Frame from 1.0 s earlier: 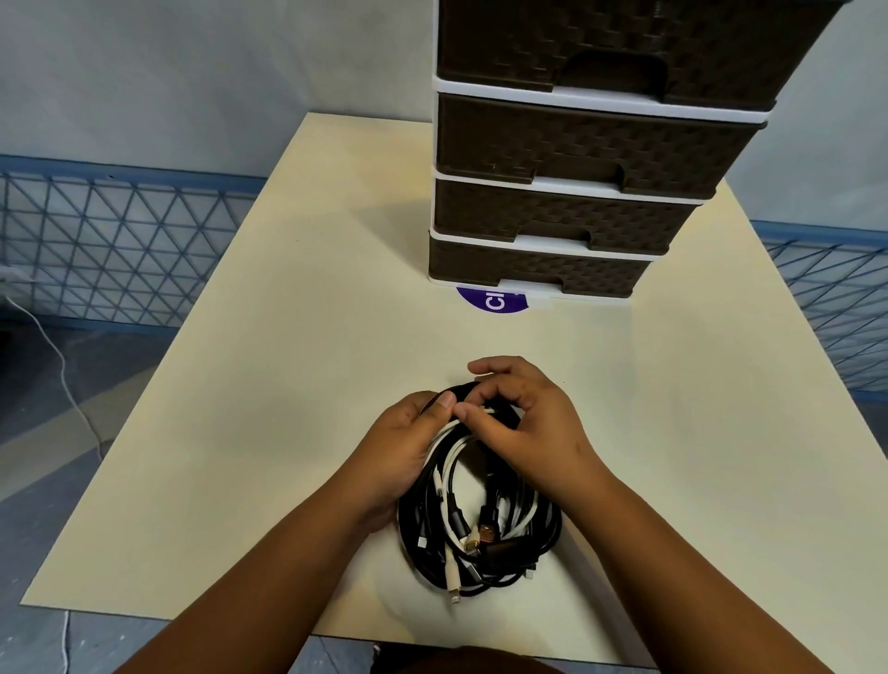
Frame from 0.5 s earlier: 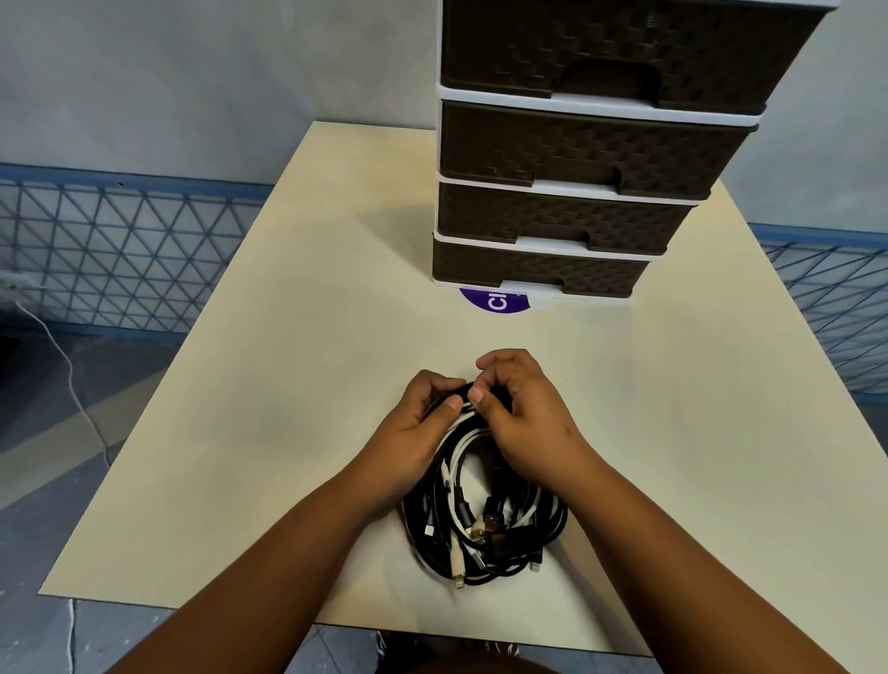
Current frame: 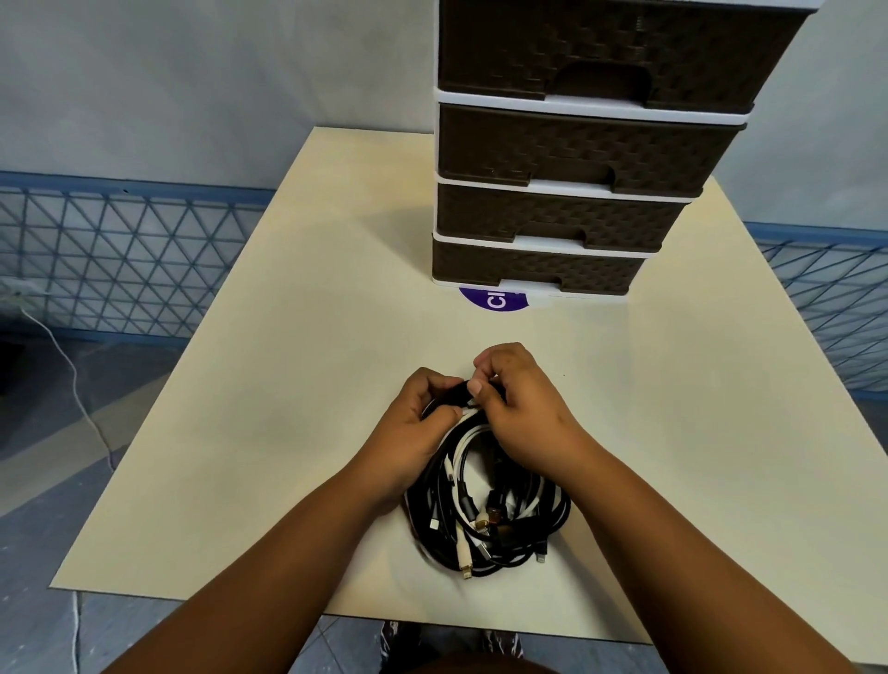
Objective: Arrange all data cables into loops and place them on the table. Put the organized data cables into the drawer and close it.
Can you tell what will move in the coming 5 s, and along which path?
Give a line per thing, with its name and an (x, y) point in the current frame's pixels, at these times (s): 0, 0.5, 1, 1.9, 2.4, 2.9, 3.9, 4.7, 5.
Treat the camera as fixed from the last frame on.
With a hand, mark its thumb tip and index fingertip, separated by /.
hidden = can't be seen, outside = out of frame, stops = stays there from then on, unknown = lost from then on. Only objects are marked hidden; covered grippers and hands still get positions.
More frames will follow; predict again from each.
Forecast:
coiled black and white cable bundle: (486, 481) (490, 470) (501, 464) (513, 439) stops
brown woven-pattern plastic drawer: (555, 221) (555, 221) (555, 221) (555, 221) (555, 221) (560, 216) (572, 272) (567, 282) (567, 282)
left hand: (454, 410)/(464, 390) (451, 384)/(469, 375) (475, 438)/(467, 386) (485, 401)/(488, 372) (461, 148)/(456, 109) outside (600, 106)/outside (420, 367)/(413, 370) (505, 391)/(446, 434)
right hand: (473, 381)/(473, 389) (496, 378)/(499, 389) (522, 407)/(525, 379) (547, 393)/(548, 369) (595, 303)/(581, 305) (564, 204)/(551, 216) (585, 275)/(559, 282) (623, 416)/(619, 426) (568, 422)/(599, 477)

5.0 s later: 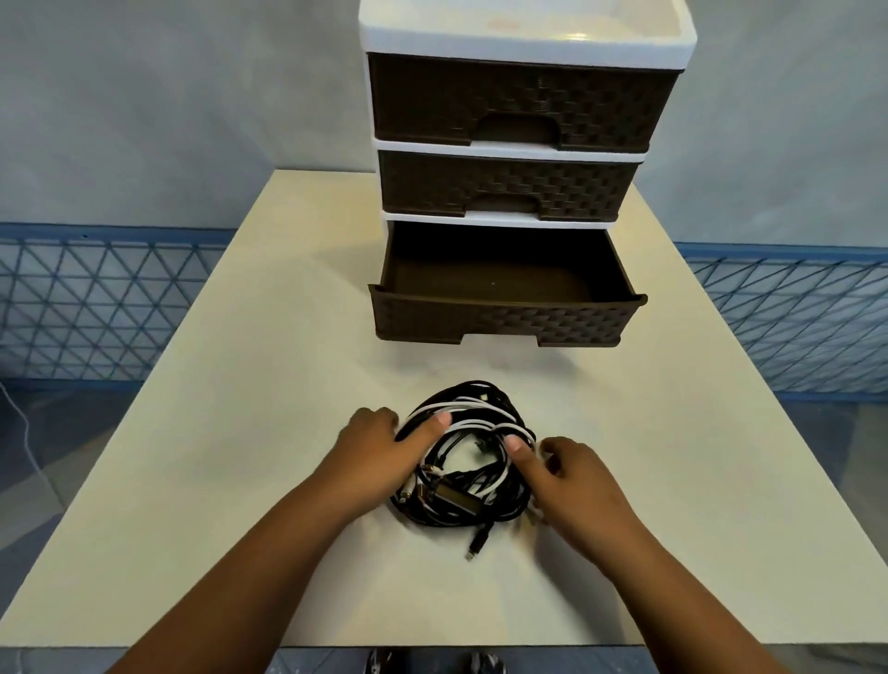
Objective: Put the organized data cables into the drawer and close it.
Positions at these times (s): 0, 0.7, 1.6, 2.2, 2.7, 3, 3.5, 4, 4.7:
coiled black and white cable bundle: (462, 454) (467, 449) (479, 362) (498, 266) (489, 265) (491, 261) (499, 233) (499, 233) hidden
brown woven-pattern plastic drawer: (504, 303) (504, 303) (504, 303) (504, 303) (504, 303) (504, 303) (499, 296) (502, 272) (493, 252)
left hand: (451, 408)/(401, 454) (443, 434)/(417, 403) (451, 348)/(401, 319) (493, 222)/(481, 262) (472, 221)/(477, 251) (456, 221)/(448, 236) (409, 284)/(368, 244) (418, 253)/(383, 227) (413, 222)/(392, 200)
right hand: (509, 432)/(546, 484) (486, 457)/(519, 453) (517, 365)/(541, 324) (545, 236)/(539, 259) (523, 246)/(520, 253) (534, 224)/(535, 232) (602, 314)/(630, 275) (599, 272)/(618, 242) (584, 245)/(598, 220)

